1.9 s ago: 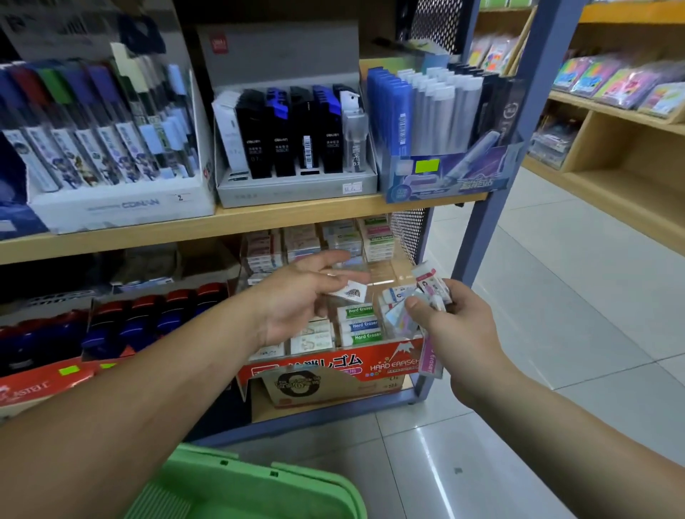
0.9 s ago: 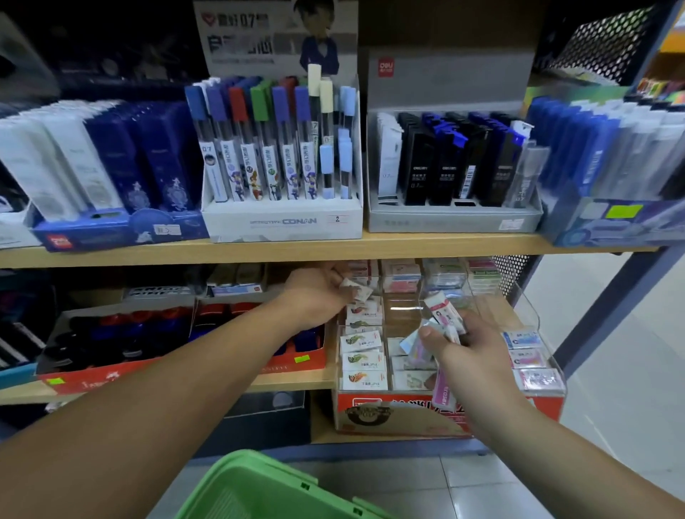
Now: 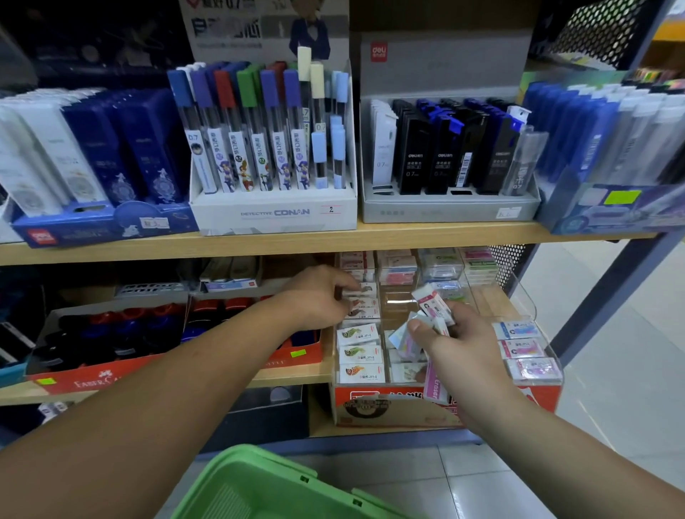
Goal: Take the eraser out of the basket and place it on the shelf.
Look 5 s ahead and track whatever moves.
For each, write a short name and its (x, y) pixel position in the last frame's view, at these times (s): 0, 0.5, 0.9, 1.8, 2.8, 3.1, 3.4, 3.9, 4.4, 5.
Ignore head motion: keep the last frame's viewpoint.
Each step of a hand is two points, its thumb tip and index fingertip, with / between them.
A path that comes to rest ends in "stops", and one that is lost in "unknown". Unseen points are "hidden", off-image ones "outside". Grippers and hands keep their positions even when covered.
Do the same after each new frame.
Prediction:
clear-wrapped pastel eraser: hidden (399, 342) (397, 340) (454, 284) (455, 292) (455, 292) (455, 292) (455, 292) hidden hidden
pale blue and white eraser: hidden hidden hidden (496, 326) (474, 343) (469, 363) (471, 368) (475, 375) (436, 365) (416, 363)
small white eraser with pink label: (432, 304) (426, 307) (422, 308) (531, 299) (501, 313) (490, 332) (492, 337) (495, 343) (468, 322) (480, 316)
pink Hard Eraser: (435, 382) (430, 380) (429, 379) (514, 380) (508, 397) (511, 415) (514, 421) (520, 432) (492, 414) (509, 412)
left hand: (354, 302)/(363, 282) (358, 287)/(368, 281) (407, 353)/(410, 323) (439, 280)/(439, 273) (448, 380)/(431, 372) (422, 400)/(408, 382) (421, 396)/(408, 386) (427, 414)/(415, 399) (451, 390)/(444, 346) (414, 358)/(415, 356)
right hand: (413, 318)/(417, 311) (407, 322)/(405, 317) (402, 323)/(400, 316) (515, 304)/(518, 294) (485, 319)/(487, 303) (473, 339)/(471, 329) (476, 342)/(475, 328) (478, 346)/(479, 338) (457, 337)/(445, 331) (473, 312)/(458, 318)

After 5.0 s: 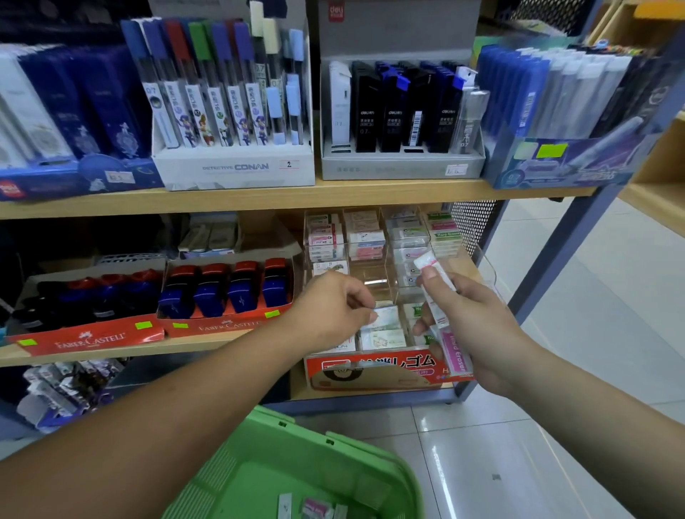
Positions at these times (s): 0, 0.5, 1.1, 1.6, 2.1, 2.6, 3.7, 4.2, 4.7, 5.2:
small white eraser with pink label: (432, 269) (397, 290) (311, 267) (394, 293) (422, 266) (454, 261) hidden hidden hidden hidden
white eraser with green picture: hidden (416, 318) (400, 305) (419, 324) (504, 294) (510, 270) (396, 268) (310, 283) (330, 271) hidden
pink Hard Eraser: (454, 351) (444, 364) (417, 356) (457, 374) (523, 359) (522, 327) (427, 318) (385, 301) (369, 295) (363, 291)
left hand: (376, 312)/(378, 310) (386, 273)/(396, 271) (302, 263)/(302, 254) (379, 289)/(377, 282) (408, 263)/(409, 256) (441, 262)/(442, 257) (383, 261)/(393, 258) (299, 274)/(304, 270) (326, 269)/(329, 263) (364, 290)/(375, 260)
right hand: (425, 264)/(414, 271) (415, 272)/(397, 312) (387, 315)/(382, 316) (407, 342)/(397, 323) (491, 297)/(495, 285) (496, 263)/(511, 263) (408, 296)/(392, 260) (378, 306)/(387, 274) (364, 289)/(368, 270) (361, 278)/(358, 271)

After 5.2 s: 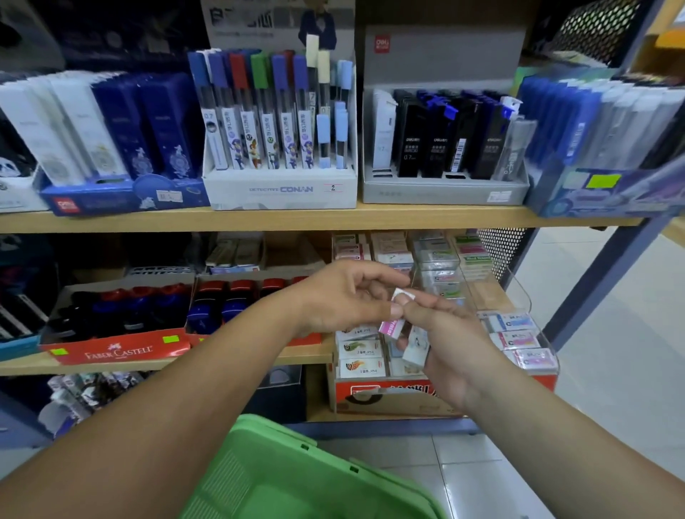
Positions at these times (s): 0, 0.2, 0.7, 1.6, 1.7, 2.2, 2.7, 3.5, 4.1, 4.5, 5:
pink Hard Eraser: (396, 315) (393, 314) (441, 336) (465, 349) stops
pale blue and white eraser: (416, 347) (435, 340) (498, 329) (492, 321) (474, 317) (409, 327) stops
left hand: (398, 314)/(408, 283) (392, 315)/(409, 290) (432, 338)/(426, 327) (469, 325)/(473, 313) (461, 325)/(462, 311) (399, 327)/(404, 319) (374, 362)/(369, 346) outside outside outside outside
right hand: (394, 301)/(389, 294) (421, 315)/(414, 291) (490, 318)/(510, 284) (511, 315)/(502, 308) (497, 312)/(487, 306) (465, 306)/(454, 309) (398, 403)/(409, 418) outside outside outside outside

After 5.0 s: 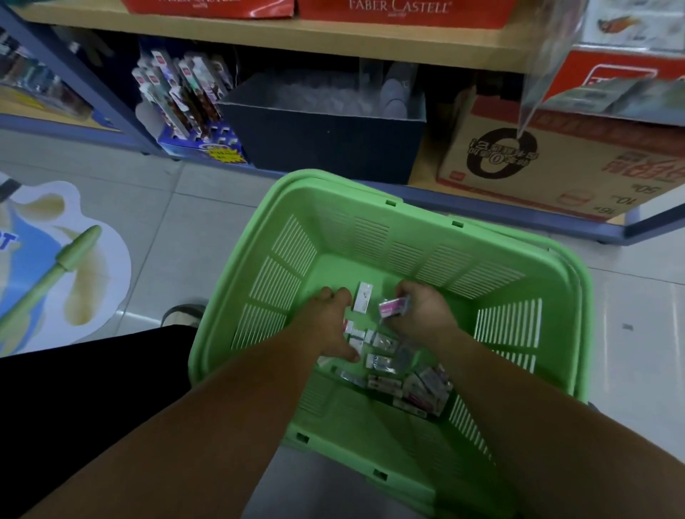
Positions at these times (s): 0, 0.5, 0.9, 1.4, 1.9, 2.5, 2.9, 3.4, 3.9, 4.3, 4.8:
small white eraser with green label: hidden hidden hidden (378, 294) (542, 139) outside outside outside outside outside outside
small white eraser with red stripe: hidden hidden hidden (375, 329) (476, 226) (598, 60) (637, 70) (584, 71) (675, 60) outside outside
pink Hard Eraser: (393, 307) (420, 292) (412, 310) hidden hidden hidden hidden hidden hidden hidden hidden
handful of wrapped white erasers: (404, 319) (416, 329) (409, 338) (458, 297) (677, 187) outside outside outside outside outside outside
left hand: (357, 361)/(348, 302) (388, 334)/(378, 300) (376, 324)/(366, 300) (403, 276)/(411, 287) (649, 18)/(639, 117) outside outside outside outside outside outside
right hand: (388, 323)/(393, 303) (400, 315)/(409, 298) (398, 341)/(398, 317) (452, 314)/(435, 276) outside outside outside outside outside unknown

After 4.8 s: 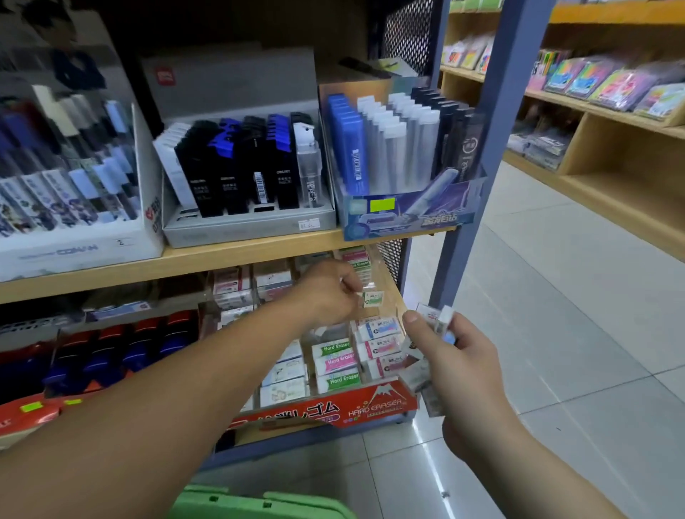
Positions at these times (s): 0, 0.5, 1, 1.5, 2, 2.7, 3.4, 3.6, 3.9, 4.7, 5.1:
small white eraser with red stripe: (312, 354) (357, 311) (363, 320) (338, 311) (353, 286) (368, 295) stops
white eraser with small picture: hidden hidden (329, 333) hidden hidden hidden hidden hidden hidden (274, 328) (238, 337)
handful of wrapped white erasers: (423, 358) (404, 361) (403, 347) (402, 326) (395, 307) (409, 320) (408, 321) (408, 320) (408, 321) (354, 347) (343, 345)
left hand: (358, 300)/(362, 292) (360, 278)/(368, 272) (355, 307)/(365, 306) (330, 299)/(351, 289) (345, 271)/(339, 265) (358, 297)/(363, 291) (367, 302)/(373, 298) (357, 305)/(372, 294) (359, 297)/(369, 286) (279, 330)/(270, 312) (234, 340)/(231, 324)
right hand: (411, 311)/(408, 322) (384, 320)/(384, 320) (385, 309)/(386, 306) (376, 316)/(382, 319) (364, 279)/(371, 269) (387, 284)/(391, 287) (388, 286)/(393, 286) (386, 286)/(394, 289) (386, 286)/(392, 286) (328, 306)/(332, 291) (316, 303)/(324, 289)

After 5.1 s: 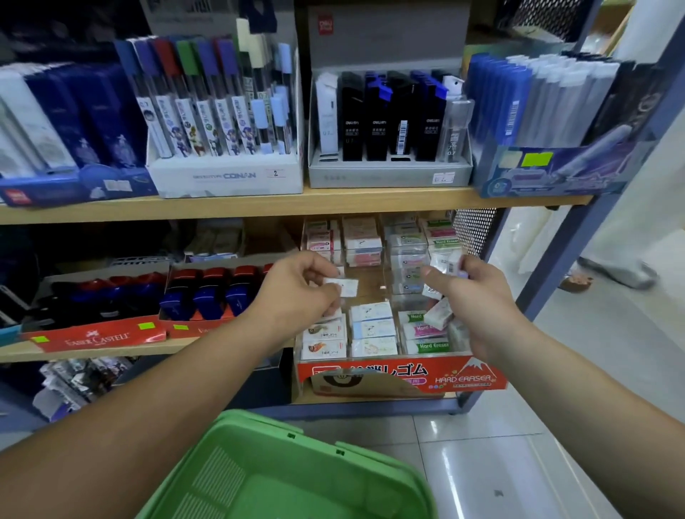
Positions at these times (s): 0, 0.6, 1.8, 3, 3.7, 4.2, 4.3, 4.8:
white eraser with small picture: (340, 288) hidden (327, 280) (327, 280) (327, 280) (327, 280) (327, 280) hidden
white eraser with small picture: (437, 278) (416, 287) (325, 268) hidden (329, 269) (329, 269) (329, 269) hidden
pink Hard Eraser: hidden hidden hidden (340, 256) (430, 307) (432, 315) stops
white eraser with blue edge: hidden hidden hidden hidden (492, 302) (485, 300) (482, 302) (408, 277)
handful of wrapped white erasers: (441, 310) (432, 323) (380, 307) (388, 305) (499, 326) (482, 329) (478, 331) (454, 311)
left hand: (338, 289)/(337, 274) (365, 288)/(371, 272) (313, 262)/(323, 259) (339, 261)/(343, 251) (414, 301)/(424, 298) (424, 312)/(420, 313) (426, 306)/(429, 309) (405, 274)/(400, 276)
right hand: (419, 266)/(426, 255) (402, 281)/(401, 268) (357, 235)/(357, 253) (365, 270)/(362, 270) (493, 302)/(476, 281) (477, 310)/(466, 276) (474, 316)/(461, 275) (447, 298)/(450, 265)

